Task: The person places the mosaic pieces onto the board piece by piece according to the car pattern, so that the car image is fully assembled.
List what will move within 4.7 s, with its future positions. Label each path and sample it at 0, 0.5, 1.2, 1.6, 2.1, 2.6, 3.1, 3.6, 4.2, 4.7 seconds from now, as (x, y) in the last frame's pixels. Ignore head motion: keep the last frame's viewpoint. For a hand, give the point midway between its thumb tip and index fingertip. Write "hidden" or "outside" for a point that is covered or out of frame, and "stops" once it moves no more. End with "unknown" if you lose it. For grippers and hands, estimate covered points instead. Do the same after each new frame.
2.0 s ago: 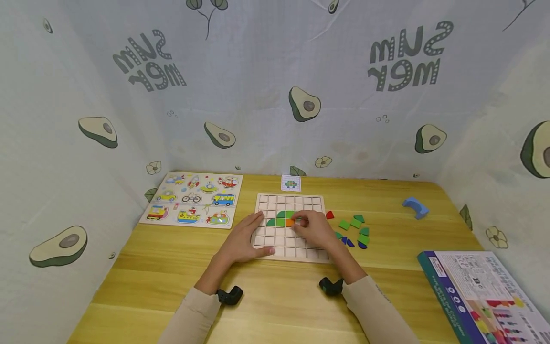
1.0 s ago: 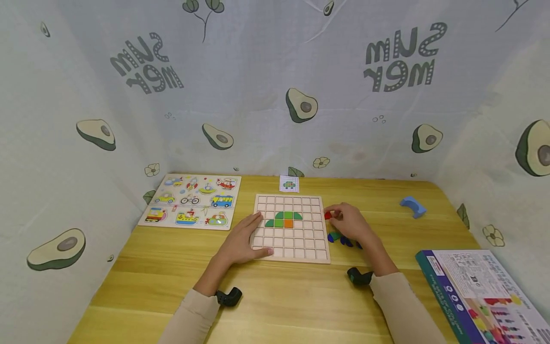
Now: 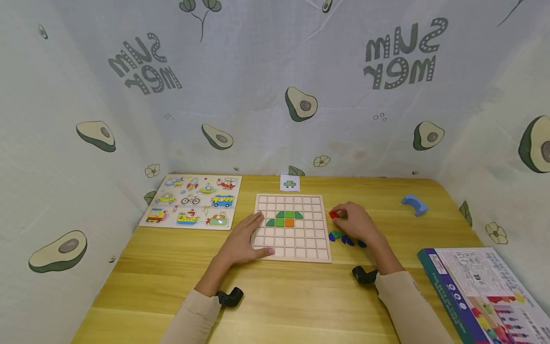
red mosaic piece: (333, 215) (330, 216) (314, 218) (303, 219) (299, 221) stops
right hand: (342, 217) (339, 219) (323, 222) (313, 223) (308, 224) (308, 225) (312, 223) (330, 221) (360, 221) (375, 227)

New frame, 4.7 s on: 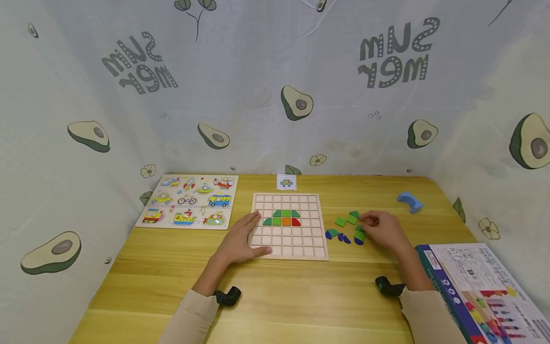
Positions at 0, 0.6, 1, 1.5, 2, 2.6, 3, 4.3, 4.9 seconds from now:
dark green quarter-circle piece: (359, 227) (361, 226) (361, 226) (359, 221) (344, 217) (322, 215) (310, 219) (305, 222) (305, 223)
right hand: (371, 225) (373, 225) (371, 228) (370, 221) (354, 219) (334, 218) (321, 221) (319, 222) (340, 218)

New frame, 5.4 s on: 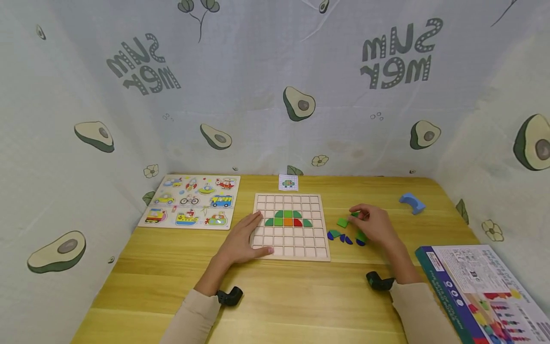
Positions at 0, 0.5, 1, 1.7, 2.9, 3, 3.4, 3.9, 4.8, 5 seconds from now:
dark green quarter-circle piece: (355, 214) (357, 215) (359, 215) (350, 210) (300, 217) (296, 219) (282, 226) (270, 228) stops
right hand: (361, 216) (369, 216) (371, 218) (362, 214) (311, 221) (307, 222) (292, 228) (281, 231) (279, 230) (284, 229)

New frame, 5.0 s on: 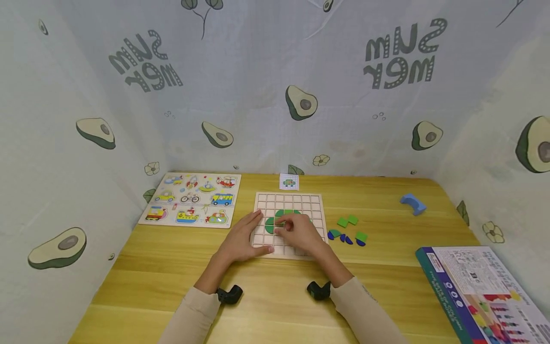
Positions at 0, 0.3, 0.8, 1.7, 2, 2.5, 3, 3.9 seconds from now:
light green square piece: (352, 220) (352, 220) (352, 220) (353, 220) (353, 220) (353, 218) (330, 217) (291, 230)
right hand: (285, 229) (300, 226) (331, 224) (366, 224) (367, 225) (368, 221) (343, 220) (304, 233)

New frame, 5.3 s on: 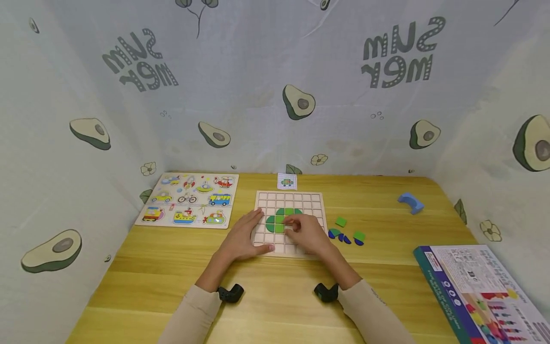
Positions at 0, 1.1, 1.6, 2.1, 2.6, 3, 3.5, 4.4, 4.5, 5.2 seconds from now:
light green square piece: (340, 222) (340, 222) (341, 222) (341, 222) (341, 221) (333, 217) (318, 218) (295, 226) (293, 226) (289, 228)
right hand: (294, 229) (344, 223) (357, 225) (357, 226) (356, 224) (349, 221) (333, 222) (308, 229) (307, 229) (302, 231)

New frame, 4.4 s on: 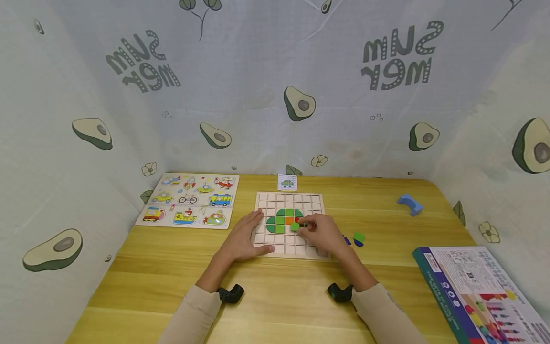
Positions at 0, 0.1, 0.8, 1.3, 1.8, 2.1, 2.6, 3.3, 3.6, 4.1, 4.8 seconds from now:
right hand: (308, 229) (307, 229) (302, 231) (303, 231) (316, 230) (331, 229) (355, 234) (371, 241) (370, 235) (374, 234) (371, 230)

